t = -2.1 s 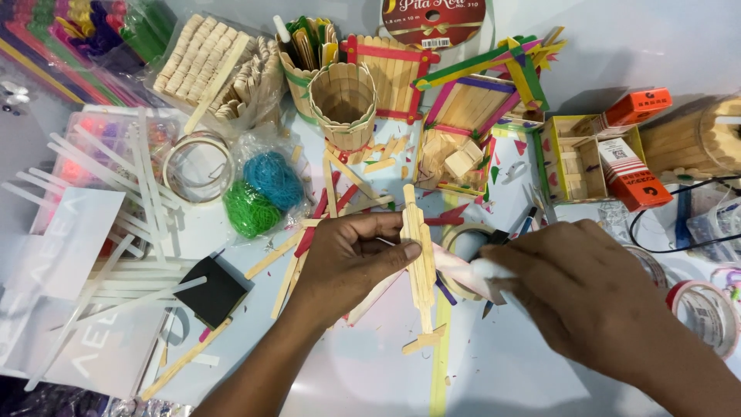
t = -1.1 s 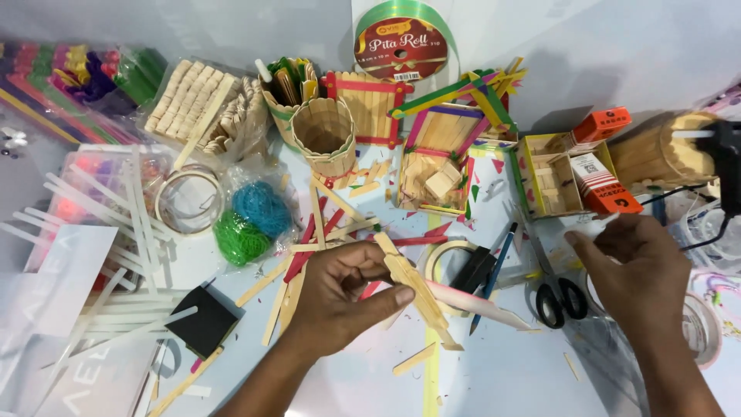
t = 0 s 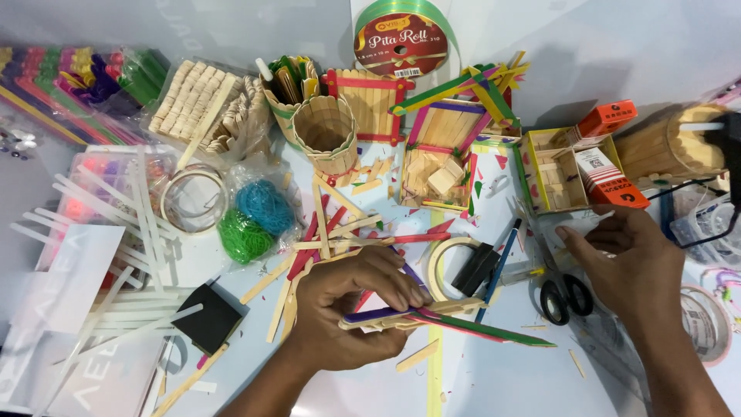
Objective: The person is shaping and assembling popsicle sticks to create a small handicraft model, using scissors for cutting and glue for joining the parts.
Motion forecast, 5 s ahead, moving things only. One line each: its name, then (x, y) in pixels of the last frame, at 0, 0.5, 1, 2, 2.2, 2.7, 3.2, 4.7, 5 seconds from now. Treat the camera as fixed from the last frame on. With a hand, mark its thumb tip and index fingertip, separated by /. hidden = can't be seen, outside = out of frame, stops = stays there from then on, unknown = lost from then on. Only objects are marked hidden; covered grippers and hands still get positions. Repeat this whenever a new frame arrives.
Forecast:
popsicle stick airplane model: (415, 316) (418, 320) (415, 301) (393, 243) (400, 246) (401, 239) (392, 216) (401, 210) (402, 211)
short plain popsicle stick piece: (418, 354) (418, 354) (418, 354) (418, 354) (418, 354) (418, 354) (418, 354) (417, 222) (414, 222)
left hand: (416, 323)/(401, 306) (420, 327)/(404, 315) (423, 307)/(405, 292) (390, 251)/(365, 251) (394, 253)/(376, 248) (393, 252)/(382, 236) (382, 241)/(387, 237) (394, 245)/(398, 226) (397, 247)/(401, 234)
right hand: (565, 235)/(599, 213) (568, 237)/(587, 220) (563, 235)/(589, 215) (600, 236)/(658, 210) (490, 272)/(500, 233) (440, 245)/(433, 230) (481, 206)/(510, 191) (427, 224)/(440, 206) (427, 212)/(438, 203)

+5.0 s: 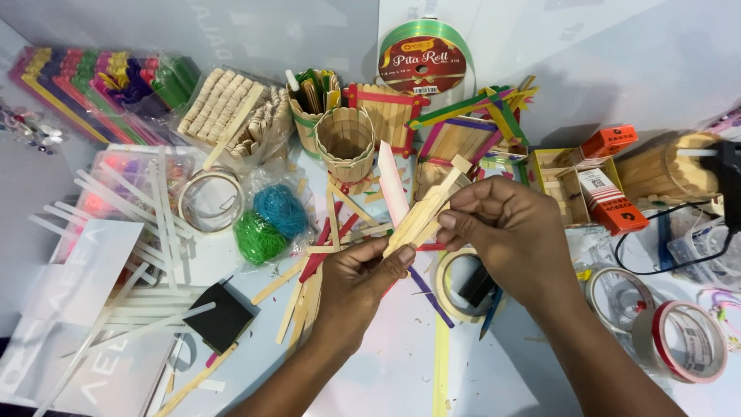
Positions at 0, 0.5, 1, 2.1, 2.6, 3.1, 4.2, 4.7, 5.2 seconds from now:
popsicle stick airplane model: (418, 218) (417, 219) (412, 219) (415, 223) (415, 224) (418, 234) (439, 269) (431, 272) (419, 249)
left hand: (412, 251)/(415, 240) (414, 255)/(414, 230) (407, 250)/(407, 227) (408, 253)/(412, 256) (407, 253)/(412, 254) (410, 258)/(412, 266) (420, 285)/(427, 278) (412, 284)/(417, 270) (400, 247)/(380, 221)
right hand: (442, 220)/(452, 212) (438, 215)/(444, 207) (427, 216)/(437, 212) (434, 218)/(438, 228) (438, 219)/(440, 227) (433, 248)/(434, 225) (467, 272)/(463, 275) (458, 279)/(450, 281) (437, 280)/(433, 271)

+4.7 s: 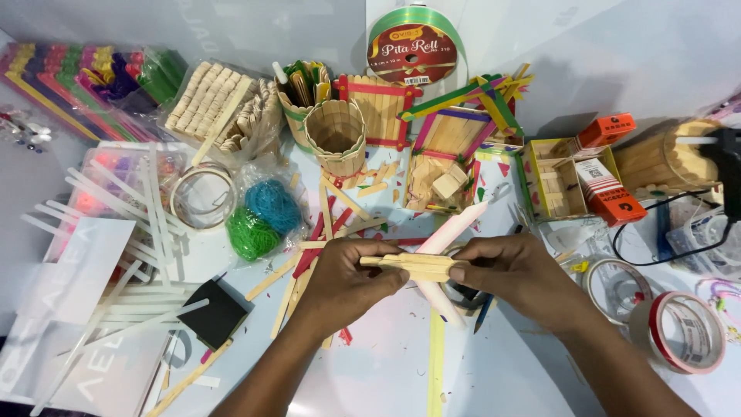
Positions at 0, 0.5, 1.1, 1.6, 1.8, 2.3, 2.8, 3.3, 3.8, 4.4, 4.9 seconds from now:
popsicle stick airplane model: (424, 266) (411, 244) (405, 242) (411, 243) (409, 244) (408, 247) (413, 242) (418, 238) (418, 239) (422, 239) (417, 244)
left hand: (404, 279)/(410, 265) (390, 242)/(371, 215) (393, 247)/(366, 218) (391, 252)/(371, 225) (389, 249)/(373, 226) (393, 251)/(378, 240) (403, 257)/(385, 232) (413, 267)/(391, 223) (417, 272)/(392, 223) (417, 270)/(397, 225) (409, 258)/(390, 233)
right hand: (451, 273)/(443, 275) (430, 275)/(426, 266) (418, 277)/(414, 266) (425, 278)/(420, 264) (423, 280)/(420, 264) (422, 285)/(423, 268) (427, 279)/(423, 266) (432, 277)/(425, 265) (433, 276)/(427, 266) (433, 273)/(430, 265) (428, 279)/(427, 271)

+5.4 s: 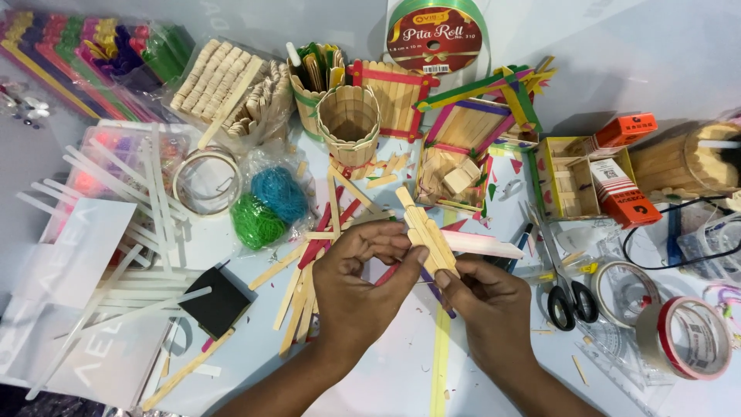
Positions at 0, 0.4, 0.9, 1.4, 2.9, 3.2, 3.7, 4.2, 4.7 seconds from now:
popsicle stick airplane model: (430, 242) (428, 245) (427, 242) (424, 239) (435, 275) (444, 259) (475, 240) (465, 255) (462, 255)
left hand: (423, 251)/(403, 229) (412, 244)/(406, 244) (414, 242)/(406, 241) (423, 249)/(424, 243) (430, 288)/(429, 271) (430, 263)/(423, 236) (429, 255)/(430, 239) (452, 273)/(446, 253) (435, 265)/(434, 255)
right hand: (439, 276)/(435, 268) (436, 277)/(438, 266) (433, 275)/(432, 267) (432, 275)/(427, 271) (431, 266)/(436, 274) (444, 245)/(447, 249) (500, 229)/(498, 226) (499, 245)/(486, 232) (490, 251)/(479, 238)

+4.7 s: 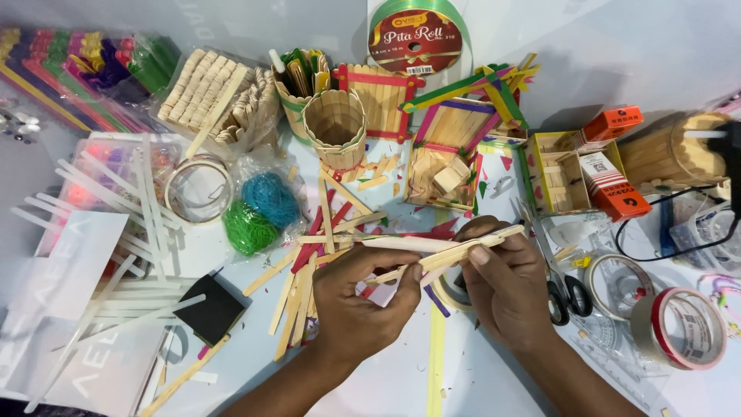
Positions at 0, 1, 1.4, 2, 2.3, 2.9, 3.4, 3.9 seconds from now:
popsicle stick airplane model: (446, 255) (442, 264) (443, 266) (445, 263) (447, 263) (463, 294) (468, 297) (474, 303)
left hand: (418, 267)/(417, 256) (407, 267)/(411, 256) (408, 264)/(412, 255) (408, 268)/(409, 255) (416, 270)/(419, 264) (433, 332)/(435, 316) (431, 335)/(441, 326) (430, 333)/(444, 327)
right hand: (474, 250)/(464, 237) (462, 276)/(450, 243) (462, 285)/(450, 244) (464, 279)/(461, 224) (484, 275)/(478, 234) (505, 308)/(505, 270) (512, 311)/(512, 279) (512, 315)/(542, 258)

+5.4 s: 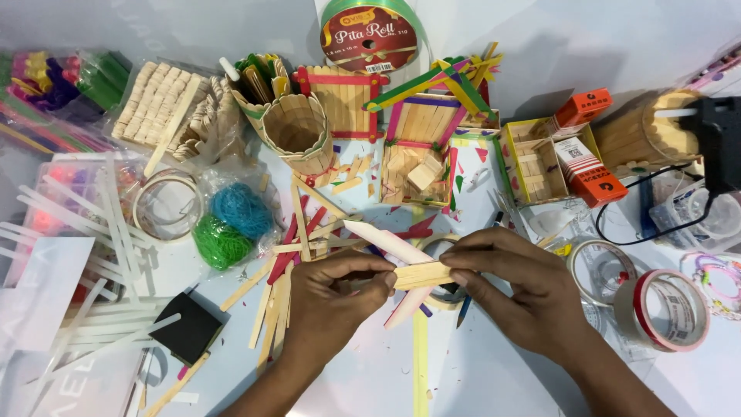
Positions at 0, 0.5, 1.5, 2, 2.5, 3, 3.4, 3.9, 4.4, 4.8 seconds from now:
popsicle stick airplane model: (421, 275) (424, 280) (422, 279) (419, 280) (415, 278) (412, 273) (410, 286) (419, 299) (420, 295) (417, 289)
left hand: (393, 278)/(394, 266) (396, 279)/(398, 270) (403, 277)/(402, 264) (399, 279)/(401, 267) (400, 276)/(393, 269) (398, 275)/(394, 267) (403, 294)/(397, 289) (395, 321)/(394, 313) (400, 304)/(399, 303) (398, 294)/(395, 301)
right hand: (457, 276)/(444, 259) (452, 277)/(442, 262) (448, 275)/(434, 271) (445, 274)/(430, 269) (435, 274)/(426, 268) (439, 277)/(432, 266) (455, 302)/(446, 289) (451, 320)/(450, 319) (449, 318)/(448, 316) (445, 311)/(448, 310)

